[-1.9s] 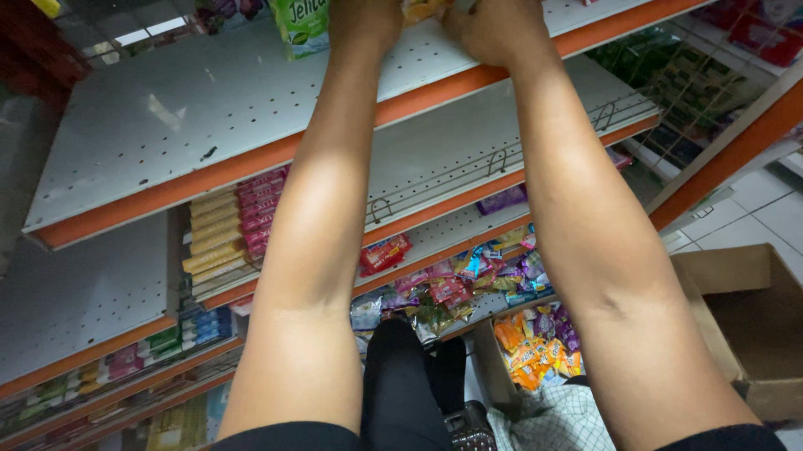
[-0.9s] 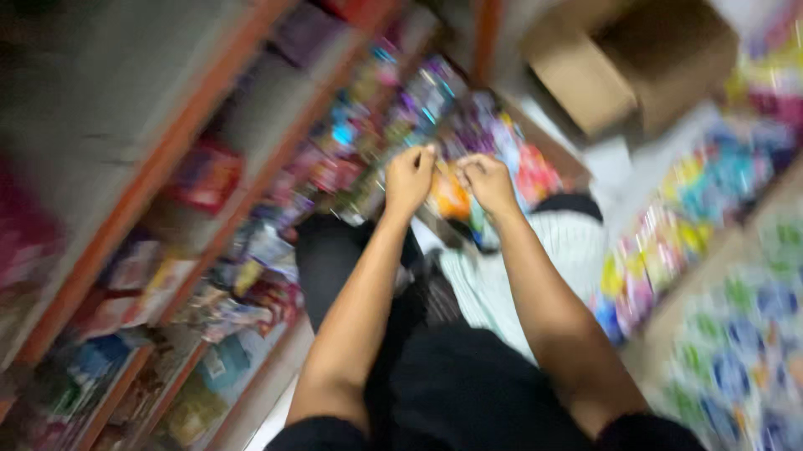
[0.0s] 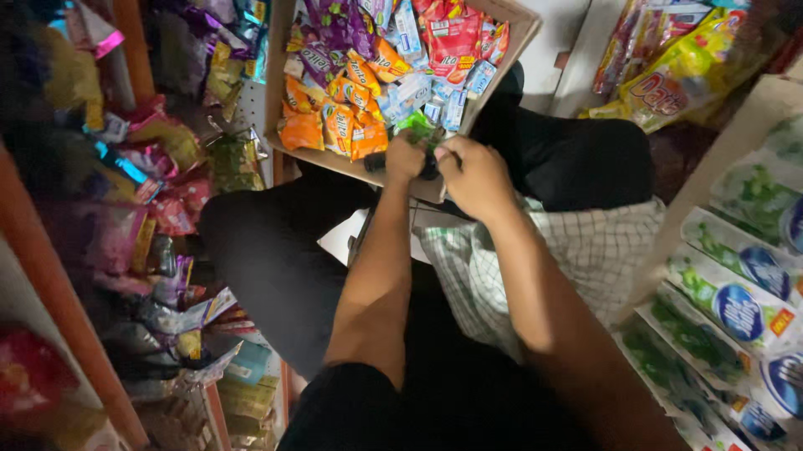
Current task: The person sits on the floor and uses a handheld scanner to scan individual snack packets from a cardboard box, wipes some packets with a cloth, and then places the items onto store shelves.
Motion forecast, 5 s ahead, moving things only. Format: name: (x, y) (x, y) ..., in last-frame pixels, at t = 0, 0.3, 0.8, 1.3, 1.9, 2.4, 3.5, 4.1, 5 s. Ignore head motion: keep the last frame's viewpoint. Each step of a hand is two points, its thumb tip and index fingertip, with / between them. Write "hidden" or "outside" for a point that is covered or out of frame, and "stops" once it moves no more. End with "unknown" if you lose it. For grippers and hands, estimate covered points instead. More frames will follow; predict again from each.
green Jelita packet: (415, 124) (426, 127) (457, 157) (415, 156) (377, 192) (431, 217) (431, 234) (440, 237) (438, 237)
white checkered cloth: (577, 261) (577, 261) (577, 261) (577, 261) (616, 279) (677, 337) (677, 316) (676, 313) (682, 300)
left hand: (426, 139)/(414, 131) (441, 130)/(402, 122) (433, 147)/(423, 144) (414, 171)/(416, 158) (364, 219)/(358, 178) (425, 232)/(417, 197) (425, 255)/(426, 217) (440, 242)/(447, 224) (436, 242)/(444, 220)
right hand: (439, 151)/(440, 149) (431, 162)/(432, 160) (436, 175)/(440, 169) (444, 178)/(451, 176) (450, 271)/(466, 247) (486, 222)/(501, 211) (465, 222)/(482, 218) (451, 214)/(471, 209) (471, 207)/(506, 229)

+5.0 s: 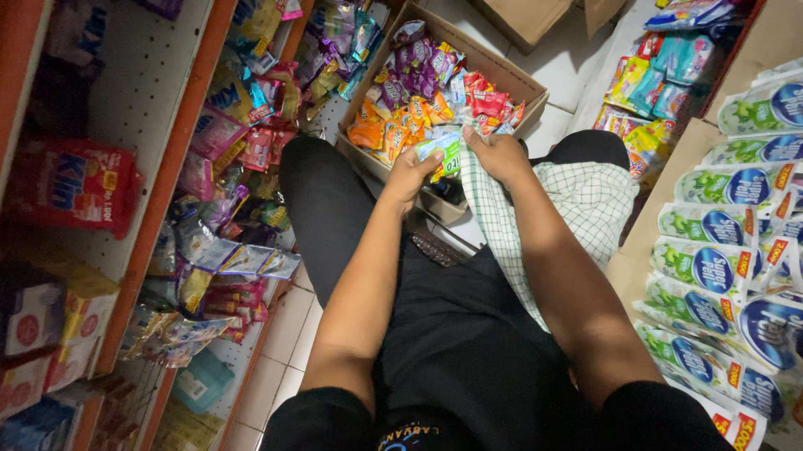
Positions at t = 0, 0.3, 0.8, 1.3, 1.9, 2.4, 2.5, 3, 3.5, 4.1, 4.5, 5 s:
green Jelita packet: (440, 154) (446, 157) (446, 155) (438, 144) (442, 146) (448, 150) (449, 149) (453, 156) (456, 160) (451, 157) (447, 156) (444, 159)
left hand: (442, 155)/(444, 145) (446, 159)/(447, 149) (439, 150)/(442, 145) (442, 157)/(436, 144) (446, 162)/(441, 149) (450, 167)/(446, 158) (448, 166)/(447, 156) (453, 173)/(453, 160) (454, 176)/(453, 163) (440, 157)/(443, 149) stops
right hand: (468, 135)/(481, 159) (466, 141)/(464, 148) (468, 142)/(464, 143) (467, 148)/(464, 146) (471, 141)/(470, 146) (475, 139)/(471, 132) (477, 136)/(473, 137) (484, 125)/(475, 133) (484, 124)/(477, 135) (482, 136)/(475, 145) (469, 140)/(468, 150) (467, 141)/(463, 155)

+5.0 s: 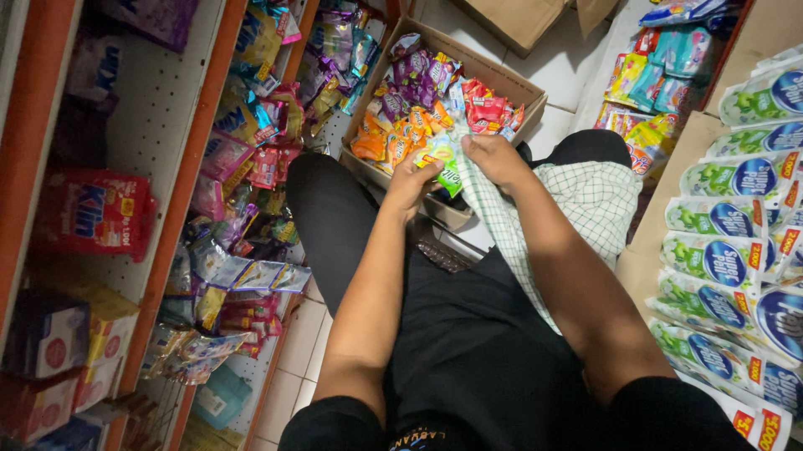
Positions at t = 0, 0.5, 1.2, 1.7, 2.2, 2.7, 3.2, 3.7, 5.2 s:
green Jelita packet: (440, 162) (445, 173) (449, 179) (449, 176) (452, 173) (445, 166) (439, 165) stops
left hand: (441, 163)/(438, 148) (447, 170)/(441, 150) (452, 181)/(448, 152) (452, 180)/(446, 154) (448, 175)/(441, 159) (444, 174)/(437, 151) (437, 169)/(431, 151) stops
right hand: (460, 141)/(458, 156) (469, 137)/(455, 145) (456, 149)/(456, 154) (466, 142)/(464, 151) (468, 137)/(464, 150) (466, 134)/(457, 139) (471, 133)/(460, 135) (453, 144)/(455, 137) (453, 154)/(453, 159)

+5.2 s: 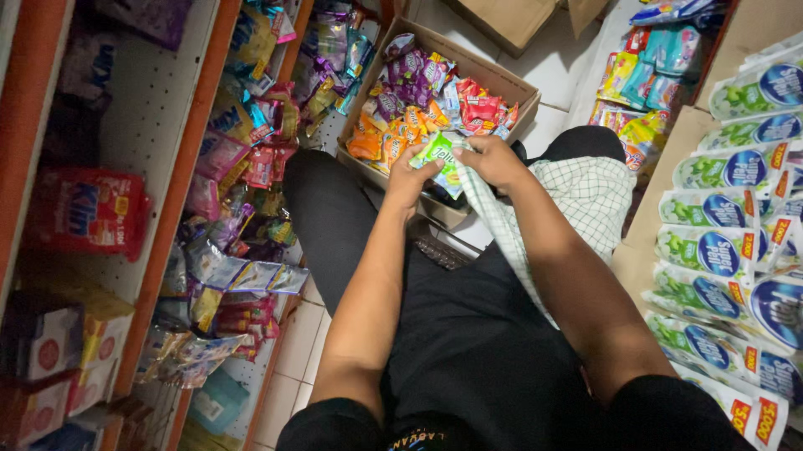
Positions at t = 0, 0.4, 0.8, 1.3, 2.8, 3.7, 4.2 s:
green Jelita packet: (440, 163) (441, 165) (450, 166) (450, 166) (447, 174) stops
left hand: (442, 162)/(434, 144) (446, 165)/(438, 144) (450, 169)/(445, 155) stops
right hand: (458, 152)/(458, 159) (457, 157)/(453, 158) (468, 137)/(467, 156) (460, 147)/(462, 150) (455, 142)/(461, 157) (454, 158)/(464, 169) (454, 157)/(452, 160)

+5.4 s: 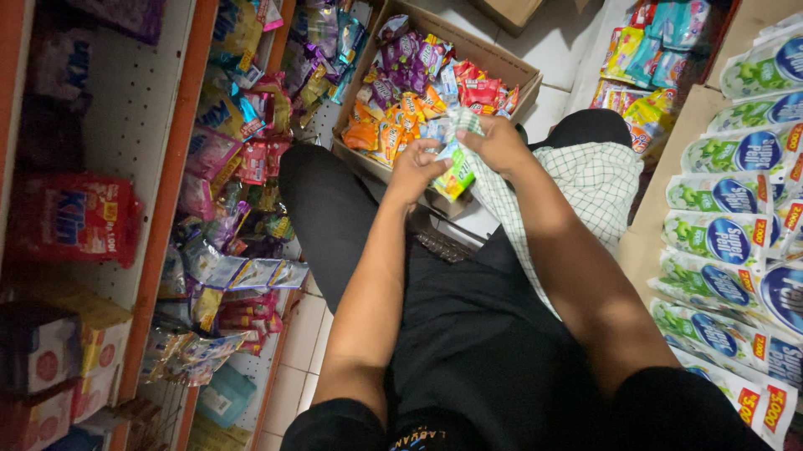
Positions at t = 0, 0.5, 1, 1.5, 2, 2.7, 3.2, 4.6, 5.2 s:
green Jelita packet: (454, 170) (447, 153) (437, 148) (437, 148) (437, 147) (433, 150) (432, 148) (438, 159) (443, 168)
left hand: (449, 162)/(440, 144) (446, 158)/(435, 133) (436, 149)/(432, 135) (435, 148)/(429, 130) (432, 147)/(427, 130) (439, 149)/(430, 133) (434, 148)/(425, 130) (441, 157)/(438, 136) (452, 173)/(445, 136)
right hand: (460, 135)/(458, 132) (465, 122)/(469, 134) (460, 134)/(456, 133) (457, 131)/(464, 139) (454, 133)/(457, 146) (445, 149)/(449, 150) (460, 129)/(449, 143) (446, 143)/(443, 146) (450, 149)/(454, 150)

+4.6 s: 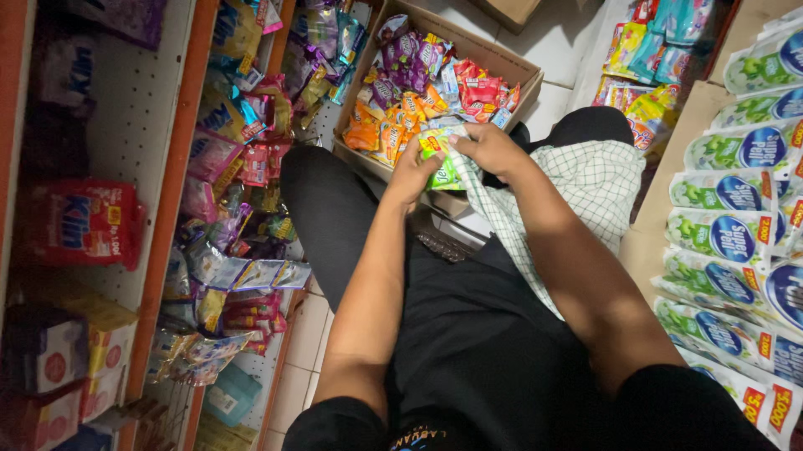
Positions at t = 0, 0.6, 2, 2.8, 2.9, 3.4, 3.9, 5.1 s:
green Jelita packet: (442, 158) (446, 167) (450, 157) (457, 167) (457, 164) (456, 168) (452, 161) (454, 175)
left hand: (445, 156)/(441, 135) (456, 172)/(448, 135) (444, 158)/(443, 143) (453, 175)/(452, 153) (453, 172)/(455, 156) (458, 176)/(458, 157) (455, 172)/(455, 152) (456, 177)/(450, 177)
right hand: (450, 142)/(446, 144) (454, 148)/(458, 148) (468, 119)/(465, 130) (474, 105)/(479, 137) (484, 101)/(482, 134) (472, 106)/(477, 137) (459, 120)/(467, 135) (456, 112)/(456, 136)

